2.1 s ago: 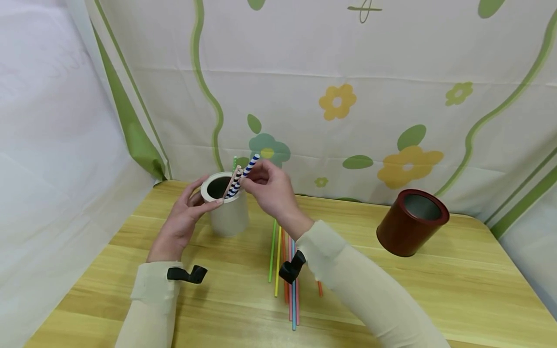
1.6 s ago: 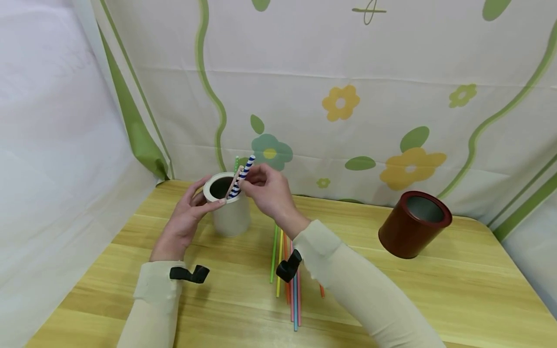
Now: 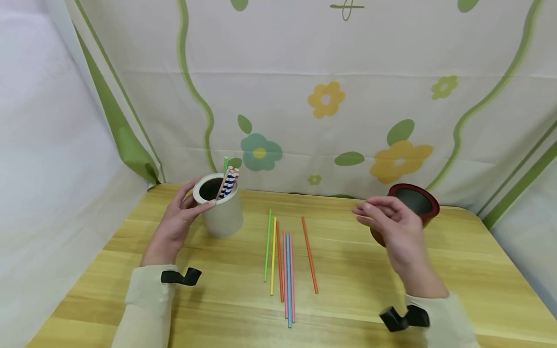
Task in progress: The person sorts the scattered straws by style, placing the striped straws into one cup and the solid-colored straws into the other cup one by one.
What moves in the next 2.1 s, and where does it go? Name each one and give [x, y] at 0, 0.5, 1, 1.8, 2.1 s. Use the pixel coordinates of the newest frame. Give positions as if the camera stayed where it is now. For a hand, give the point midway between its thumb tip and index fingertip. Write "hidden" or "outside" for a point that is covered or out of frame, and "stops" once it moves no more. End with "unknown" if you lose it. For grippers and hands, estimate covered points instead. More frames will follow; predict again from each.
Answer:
right hand: [368, 204] [436, 199] [421, 202] stops

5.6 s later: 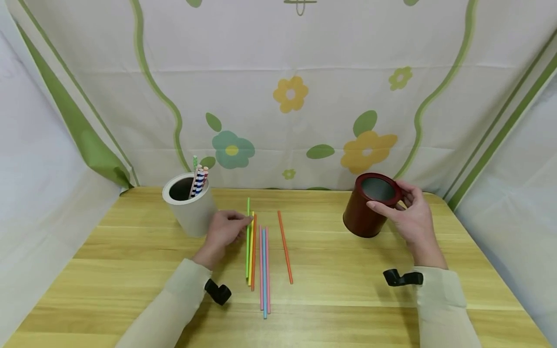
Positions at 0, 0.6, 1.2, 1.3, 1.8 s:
solid green straw: [248, 238] [293, 189] [338, 154] [346, 160] [360, 180]
left hand: [250, 222] [287, 181] [332, 146] [339, 150] [359, 174]

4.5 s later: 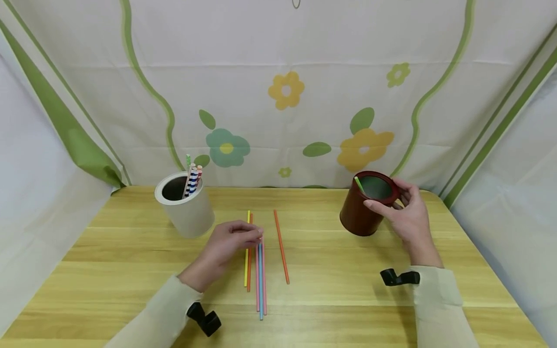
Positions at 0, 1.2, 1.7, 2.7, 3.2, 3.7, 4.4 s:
solid yellow straw: [247, 251] [247, 251] [251, 248] [250, 246] [253, 228] [275, 203] [309, 173]
left hand: [260, 232] [244, 243] [252, 243] [252, 239] [253, 219] [273, 196] [306, 168]

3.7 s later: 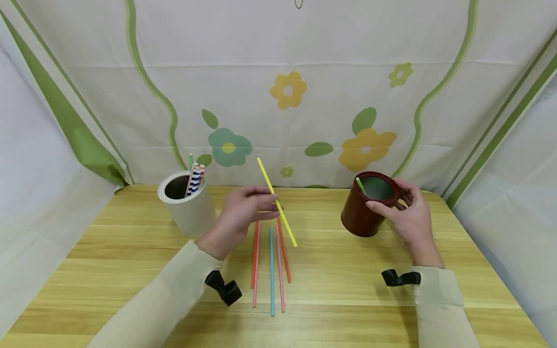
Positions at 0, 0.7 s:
solid yellow straw: [277, 202] [310, 173]
left hand: [275, 195] [308, 168]

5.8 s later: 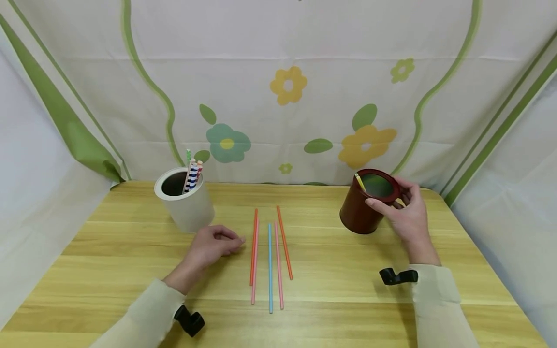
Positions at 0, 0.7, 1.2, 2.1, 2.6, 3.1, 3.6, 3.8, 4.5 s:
solid orange straw: [253, 246] [254, 246] [254, 247] [253, 245] [251, 235] [252, 221] [265, 197] [269, 187] [286, 168]
left hand: [240, 241] [249, 245] [254, 246] [252, 242] [247, 229] [248, 216] [264, 198] [270, 188] [291, 169]

